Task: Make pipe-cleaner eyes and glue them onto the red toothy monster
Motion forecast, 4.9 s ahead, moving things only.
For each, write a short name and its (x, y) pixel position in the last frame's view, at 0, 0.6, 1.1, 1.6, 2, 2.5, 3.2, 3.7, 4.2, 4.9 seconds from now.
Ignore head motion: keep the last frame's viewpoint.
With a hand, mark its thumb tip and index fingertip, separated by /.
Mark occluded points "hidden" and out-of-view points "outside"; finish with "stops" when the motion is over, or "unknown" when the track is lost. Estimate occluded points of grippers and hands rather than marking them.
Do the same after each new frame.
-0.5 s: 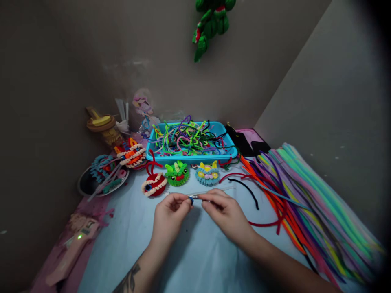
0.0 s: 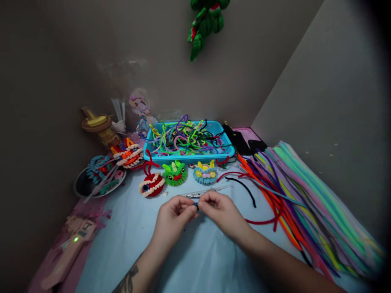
left hand: (198, 207)/(193, 206) (197, 206)/(195, 210) (201, 210)/(198, 211) (198, 212)/(196, 214) (193, 214)/(192, 214) (196, 209)/(194, 213) (192, 208)/(191, 211) (196, 208)/(195, 206) (195, 209)/(201, 200) (192, 206)/(195, 199)
right hand: (198, 203)/(200, 208) (200, 198)/(201, 203) (199, 200)/(205, 208) (199, 203)/(205, 210) (197, 205)/(203, 211) (197, 202)/(202, 209) (197, 201)/(202, 206) (198, 199)/(202, 206) (197, 202)/(205, 208) (210, 190)/(208, 192)

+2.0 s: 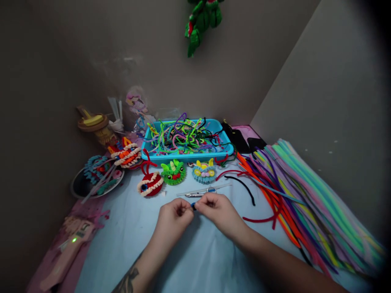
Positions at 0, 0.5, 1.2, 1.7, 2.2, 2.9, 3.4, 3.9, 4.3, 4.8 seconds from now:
left hand: (191, 213)/(191, 214) (194, 209)/(193, 213) (190, 207)/(189, 210) (195, 207)/(194, 205) (194, 209)/(199, 200) (190, 206)/(193, 198) (196, 210)/(195, 201) (200, 214)/(200, 201) (197, 211)/(198, 206) (199, 212)/(199, 208)
right hand: (196, 204)/(201, 211) (195, 201)/(201, 209) (196, 200)/(201, 206) (197, 198)/(201, 205) (196, 201)/(204, 207) (209, 189)/(207, 192) (199, 201)/(198, 202) (197, 204)/(206, 212) (197, 205)/(202, 214) (196, 207)/(203, 215)

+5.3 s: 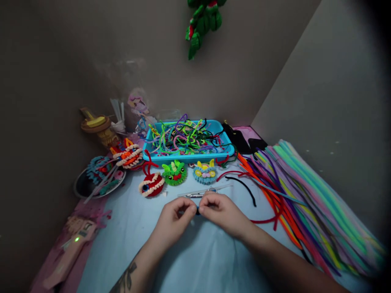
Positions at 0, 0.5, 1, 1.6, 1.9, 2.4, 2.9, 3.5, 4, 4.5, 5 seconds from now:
blue and black pipe-cleaner eye: (197, 210) (195, 211) (195, 207) (193, 207) (194, 203) (198, 207) (199, 206) (198, 202) (197, 205) stops
left hand: (196, 207)/(195, 212) (193, 205)/(191, 212) (192, 204)/(191, 213) (190, 202)/(188, 213) (190, 199)/(188, 210) (195, 208)/(200, 201) (196, 208)/(199, 200) (195, 208)/(198, 206) (193, 203)/(193, 208) (190, 202)/(190, 208) (194, 205)/(195, 196)
right hand: (200, 209)/(203, 215) (198, 210)/(198, 211) (198, 206)/(200, 212) (197, 206)/(198, 212) (195, 205)/(199, 208) (199, 204)/(207, 211) (201, 204)/(207, 210) (200, 201)/(203, 206) (198, 203)/(203, 208) (197, 203)/(199, 207) (207, 209)/(198, 207)

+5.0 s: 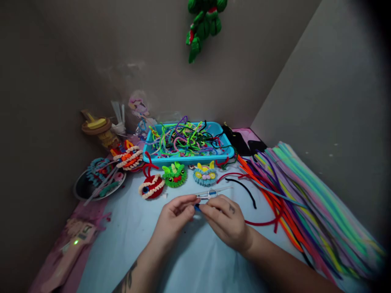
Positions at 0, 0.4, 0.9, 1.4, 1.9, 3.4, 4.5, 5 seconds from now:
left hand: (195, 207)/(196, 198) (196, 214)/(195, 204) (198, 209)/(197, 199) (194, 206)/(192, 211) (198, 209)/(195, 215) (193, 207)/(198, 202) (193, 207)/(193, 213) (194, 207)/(192, 215)
right hand: (207, 211)/(198, 209) (208, 209)/(206, 205) (204, 206)/(202, 204) (197, 207)/(200, 205) (199, 208)/(202, 212) (200, 205)/(201, 211) stops

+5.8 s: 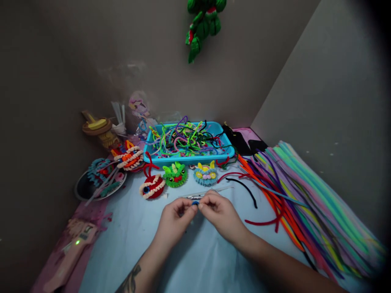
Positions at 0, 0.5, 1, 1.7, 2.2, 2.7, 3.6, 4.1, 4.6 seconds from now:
blue and black pipe-cleaner eye: (195, 203) (195, 205) (196, 201) (195, 201) (195, 198) (183, 205) (189, 203) (186, 199) (181, 198)
red toothy pipe-cleaner monster: (153, 188) (153, 188) (153, 188) (153, 188) (153, 188) (153, 188) (177, 203) (177, 199) (174, 195)
left hand: (197, 208)/(195, 211) (195, 206)/(190, 212) (198, 205)/(193, 209) (195, 205)/(192, 210) (167, 201)/(160, 197) (159, 194)/(141, 173) (179, 220)/(171, 182) (179, 214)/(169, 181) (179, 209)/(166, 180)
right hand: (200, 205)/(201, 211) (199, 207)/(199, 213) (200, 201)/(202, 208) (198, 202)/(200, 206) (197, 199)/(200, 203) (186, 205)/(189, 209) (191, 204)/(192, 208) (195, 202)/(191, 197) (190, 214)/(179, 199)

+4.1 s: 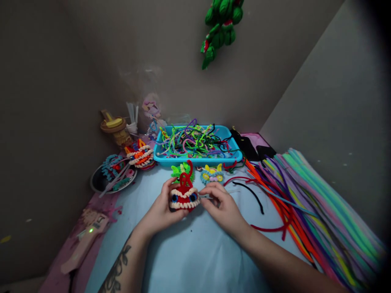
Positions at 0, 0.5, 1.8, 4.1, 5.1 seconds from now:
blue and black pipe-cleaner eye: (193, 198) (189, 196) (202, 195) (165, 187) (169, 190)
red toothy pipe-cleaner monster: (184, 197) (181, 193) (193, 197) (157, 190) (161, 195)
left hand: (186, 211)/(177, 180) (186, 207)/(175, 179) (183, 195)/(177, 178) (162, 200)/(141, 169) (146, 190)/(148, 179)
right hand: (202, 201)/(199, 196) (197, 212)/(187, 197) (199, 209)/(200, 184) (207, 198)/(200, 191) (191, 223)/(181, 220)

